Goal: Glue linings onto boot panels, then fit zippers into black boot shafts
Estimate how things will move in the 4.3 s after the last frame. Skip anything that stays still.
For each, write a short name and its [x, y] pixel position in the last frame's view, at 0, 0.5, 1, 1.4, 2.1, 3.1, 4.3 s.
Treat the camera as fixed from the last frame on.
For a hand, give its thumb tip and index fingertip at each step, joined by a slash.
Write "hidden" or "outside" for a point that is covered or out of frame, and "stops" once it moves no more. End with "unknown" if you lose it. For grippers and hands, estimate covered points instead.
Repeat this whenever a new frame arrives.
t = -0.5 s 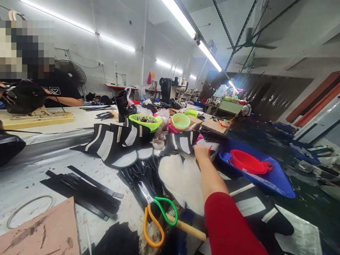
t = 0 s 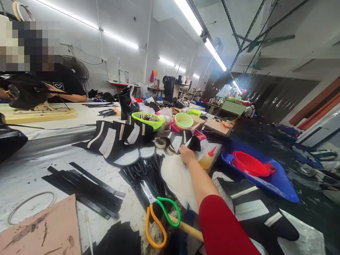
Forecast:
scissors with orange and green handles: [155, 210] [155, 210] [155, 210] [155, 210] [155, 210] [154, 225] [153, 235]
right hand: [182, 151]/[180, 151] [159, 191]/[153, 188] unknown

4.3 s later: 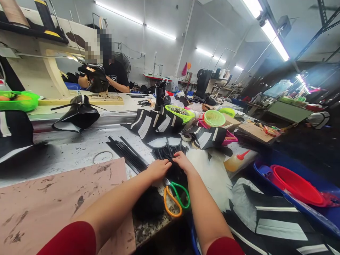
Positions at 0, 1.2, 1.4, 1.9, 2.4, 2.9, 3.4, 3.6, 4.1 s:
left hand: [167, 170]/[170, 167] [171, 176]/[174, 177] [172, 174]/[176, 171] [170, 181]/[174, 182] outside outside outside outside outside

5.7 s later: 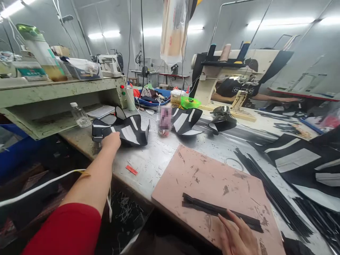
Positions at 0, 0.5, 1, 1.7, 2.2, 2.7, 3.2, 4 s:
black boot shaft panel with white strips: [125, 132] [107, 174] [181, 248] outside outside outside [213, 238] [201, 224]
left hand: [117, 137]/[120, 133] [109, 168]/[122, 150] [149, 229]/[161, 195] outside outside outside [200, 229]/[204, 230] [186, 218]/[189, 219]
right hand: [223, 229]/[220, 215] [127, 202]/[127, 167] outside outside outside outside [219, 224]/[222, 233] [206, 213]/[210, 219]

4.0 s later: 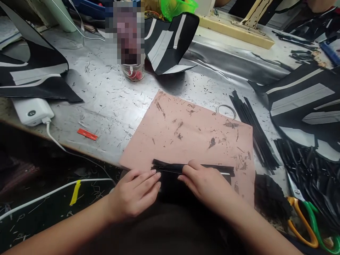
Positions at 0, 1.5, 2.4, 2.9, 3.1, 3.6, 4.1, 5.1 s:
scissors with orange and green handles: [303, 209] [303, 209] [303, 209] [303, 209] [303, 209] [303, 209] [303, 209] [252, 237]
black zipper: [189, 169] [186, 165] [188, 164] [186, 164] [183, 163] [182, 161] [173, 158] [173, 159]
black boot shaft panel with white strips: [173, 190] [185, 187] [202, 185] [205, 187] [206, 186] [209, 189] [208, 187] [210, 185]
left hand: [156, 188]/[159, 187] [175, 194]/[176, 173] [180, 199]/[194, 179] [190, 203]/[204, 180] [193, 203]/[203, 179] [204, 189]/[208, 177] [204, 166]/[216, 164] [206, 166]/[218, 164]
right hand: [181, 175]/[184, 177] [194, 170]/[198, 176] [221, 170]/[220, 157] [219, 165]/[220, 157] [219, 167]/[222, 161] [219, 168]/[221, 159] [228, 174]/[226, 163] [243, 227]/[233, 207]

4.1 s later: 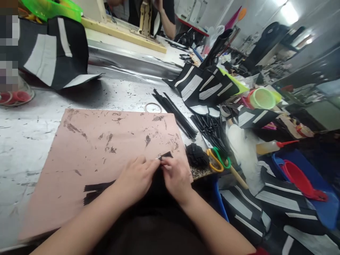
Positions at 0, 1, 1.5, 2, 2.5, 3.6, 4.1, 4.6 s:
scissors with orange and green handles: [215, 156] [194, 202] [177, 187] [193, 190] [209, 150] [213, 158] stops
black zipper: [109, 187] [110, 188] [107, 188] [107, 188] [107, 191] [105, 192] [102, 202] [110, 198]
black boot shaft panel with white strips: [155, 190] [156, 186] [154, 190] [154, 188] [157, 188] [158, 192] [158, 199] [162, 206]
left hand: [148, 173]/[158, 164] [148, 172]/[157, 164] [147, 174]/[158, 167] [148, 173]/[158, 166] [152, 172]/[157, 167] [155, 176]/[159, 168] [162, 174]/[165, 172] [162, 175]/[168, 172]
right hand: [165, 168]/[160, 160] [187, 202]/[181, 190] [166, 192]/[166, 186] [187, 185]/[181, 182] [212, 155]/[210, 151] [168, 163]/[161, 163] [169, 166]/[169, 169] [165, 169]/[166, 171]

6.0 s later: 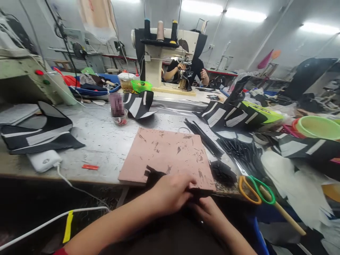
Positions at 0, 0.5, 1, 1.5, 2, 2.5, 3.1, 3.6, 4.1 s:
black zipper: [154, 174] hidden hidden hidden hidden [147, 168] [150, 174] [153, 179] [151, 175]
black boot shaft panel with white strips: [178, 209] [173, 185] [178, 109] [167, 162] [167, 149] [168, 152] [168, 158] [171, 160] [173, 163]
left hand: [185, 194]/[191, 183] [139, 172]/[148, 164] [135, 119]/[136, 107] [150, 174]/[153, 165] [152, 165]/[153, 160] [148, 155]/[144, 155] [150, 183]/[153, 176] [145, 185]/[153, 181] [144, 187]/[153, 182]
right hand: [191, 201]/[188, 204] [196, 179]/[211, 197] [184, 124]/[187, 130] [188, 167]/[193, 165] [160, 155]/[159, 158] [152, 163]/[153, 165] [161, 157]/[165, 159] [154, 164]/[158, 166] unknown

